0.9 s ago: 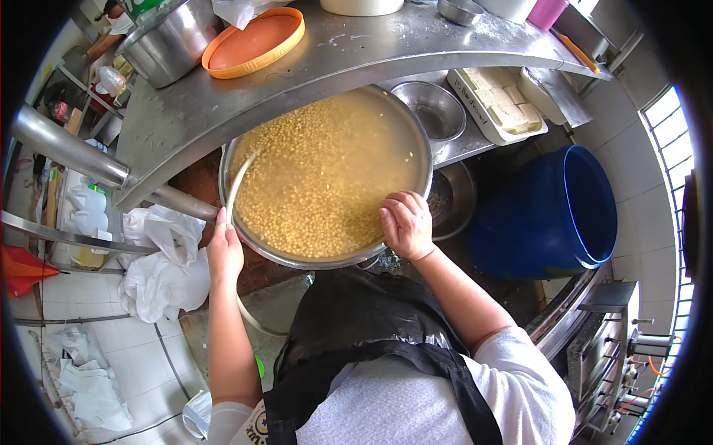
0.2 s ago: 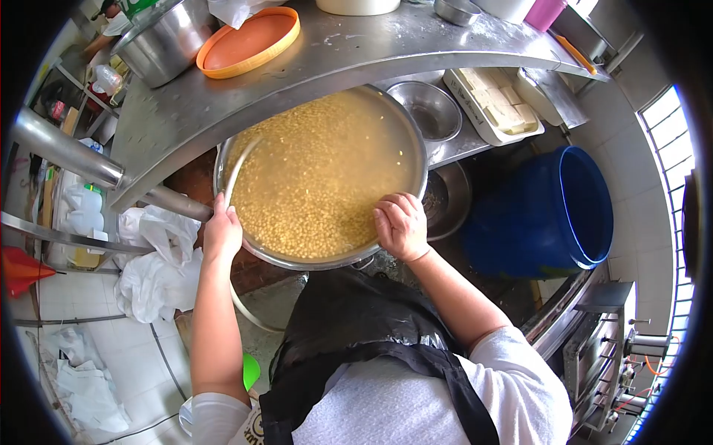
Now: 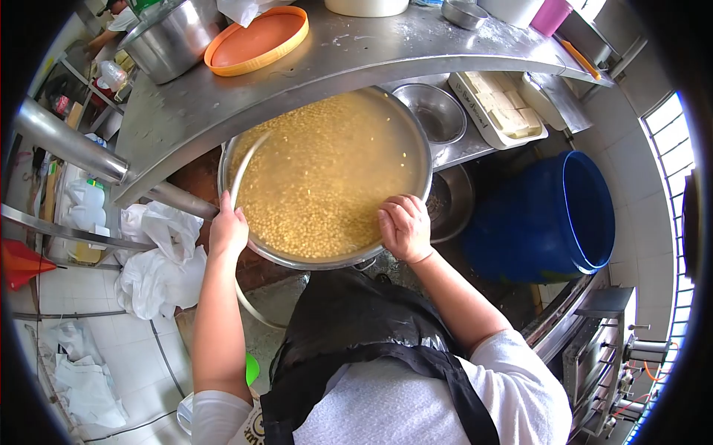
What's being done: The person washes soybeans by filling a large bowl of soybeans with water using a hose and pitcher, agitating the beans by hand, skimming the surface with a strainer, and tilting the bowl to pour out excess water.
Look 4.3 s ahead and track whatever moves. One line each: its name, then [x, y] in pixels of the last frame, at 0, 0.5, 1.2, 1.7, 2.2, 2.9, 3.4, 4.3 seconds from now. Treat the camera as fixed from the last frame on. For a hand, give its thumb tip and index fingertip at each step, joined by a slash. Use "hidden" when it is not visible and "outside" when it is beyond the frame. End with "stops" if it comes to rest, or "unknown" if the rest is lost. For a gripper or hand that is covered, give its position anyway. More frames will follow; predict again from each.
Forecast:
right hand: [385, 212]/[386, 210] [384, 212]/[386, 210] [426, 186]/[428, 176] [381, 169]/[384, 149] [362, 127]/[360, 124] [359, 161]/[356, 160] [361, 139]/[358, 131] [383, 79]/[381, 72]

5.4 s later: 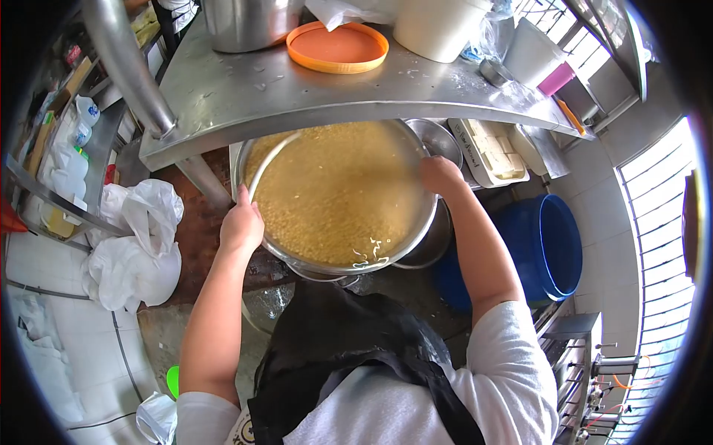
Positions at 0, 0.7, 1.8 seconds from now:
white water hose: [253, 187] [253, 188] [230, 242]
right hand: [421, 176]/[423, 175] [437, 249]/[438, 246] [463, 368]/[464, 370]

